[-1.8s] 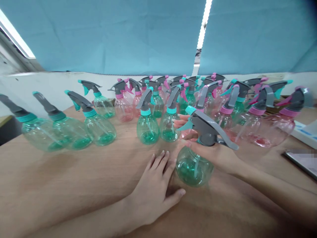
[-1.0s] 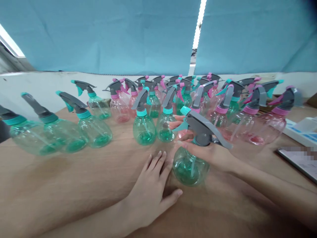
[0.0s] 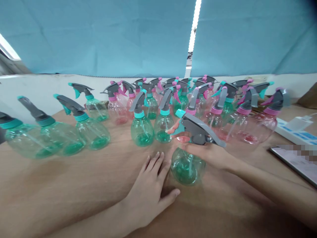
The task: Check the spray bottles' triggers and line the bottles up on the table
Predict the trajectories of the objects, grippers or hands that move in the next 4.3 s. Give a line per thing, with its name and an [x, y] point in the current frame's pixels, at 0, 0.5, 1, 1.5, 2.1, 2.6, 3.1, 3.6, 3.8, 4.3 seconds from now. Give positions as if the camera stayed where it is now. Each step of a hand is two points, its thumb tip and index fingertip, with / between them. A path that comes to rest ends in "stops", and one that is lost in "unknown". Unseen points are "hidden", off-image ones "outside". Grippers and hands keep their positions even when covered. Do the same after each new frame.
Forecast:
right hand: [183, 145]/[168, 132] [183, 143]/[188, 142] [179, 143]/[168, 125] [178, 143]/[169, 129] [177, 145]/[171, 130] [174, 146]/[170, 123] [176, 147]/[170, 121] [179, 147]/[165, 124] [182, 148]/[167, 131] [180, 144]/[181, 140]

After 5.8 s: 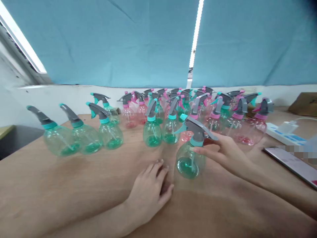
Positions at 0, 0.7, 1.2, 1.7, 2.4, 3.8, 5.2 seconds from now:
green spray bottle with grey head: [193, 151] [125, 145] [131, 136] [132, 131] [132, 127] stops
green spray bottle with grey head: [152, 128] [152, 128] [152, 128] [152, 128] [152, 128] [152, 132] [208, 157]
left hand: [170, 183]/[169, 169] [126, 184]/[128, 179] [122, 180]/[125, 176] [125, 177]/[129, 170] [129, 175]/[133, 168] [131, 174]/[135, 165] [214, 187]/[199, 148]
right hand: [195, 149]/[193, 138] [114, 143]/[123, 135] [124, 132]/[130, 128] [126, 126]/[132, 119] [119, 135]/[134, 120] [143, 129]/[158, 115] [199, 137]/[196, 134]

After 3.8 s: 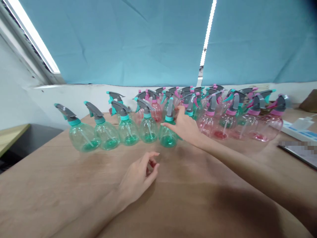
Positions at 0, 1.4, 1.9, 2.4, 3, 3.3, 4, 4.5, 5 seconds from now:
green spray bottle with grey head: [169, 127] [233, 148] [224, 142] [226, 142] [226, 141] [227, 140] [227, 139] [226, 142] [226, 138]
left hand: [156, 166]/[158, 157] [239, 177]/[220, 142] [212, 168]/[202, 149] [211, 170]/[201, 152] [204, 166]/[201, 151] stops
right hand: [162, 124]/[175, 111] [226, 128]/[220, 126] [217, 133]/[210, 125] [220, 130]/[230, 136] [222, 132]/[235, 134] [223, 132]/[235, 134] [224, 133]/[231, 134] [222, 133]/[232, 136] [220, 130]/[213, 127]

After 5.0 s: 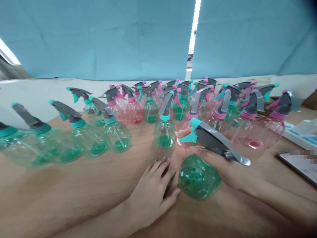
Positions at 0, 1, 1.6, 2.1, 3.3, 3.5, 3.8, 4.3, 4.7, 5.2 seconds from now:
green spray bottle with grey head: [203, 165] [205, 167] [205, 166] [204, 168] [206, 170] [206, 171] [205, 170] [204, 168] [204, 167] [205, 166]
right hand: [195, 151]/[184, 147] [189, 150]/[180, 135] [189, 148]/[185, 145] [188, 151]/[186, 151] unknown

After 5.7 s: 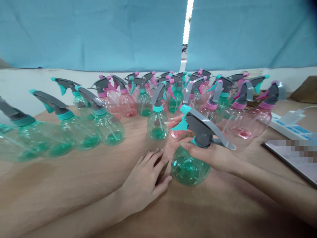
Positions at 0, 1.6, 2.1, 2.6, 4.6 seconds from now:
right hand: [184, 144]/[183, 150] [190, 142]/[189, 139] [189, 146]/[187, 149] [186, 145]/[167, 129] [190, 144]/[192, 149]

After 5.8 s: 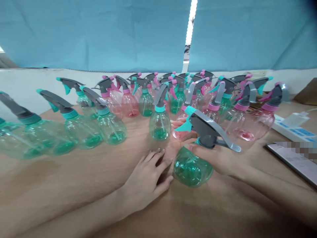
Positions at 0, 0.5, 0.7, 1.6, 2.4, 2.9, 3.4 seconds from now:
green spray bottle with grey head: [197, 154] [197, 154] [197, 154] hidden [193, 159] [128, 138] [132, 126]
left hand: [170, 178]/[173, 162] [170, 177]/[173, 162] [170, 177]/[173, 162] [170, 177]/[173, 162] [150, 181]/[156, 165] [131, 225]/[143, 217] [127, 226]/[139, 220]
right hand: [189, 145]/[177, 132] [189, 144]/[178, 137] [188, 144]/[184, 149] unknown

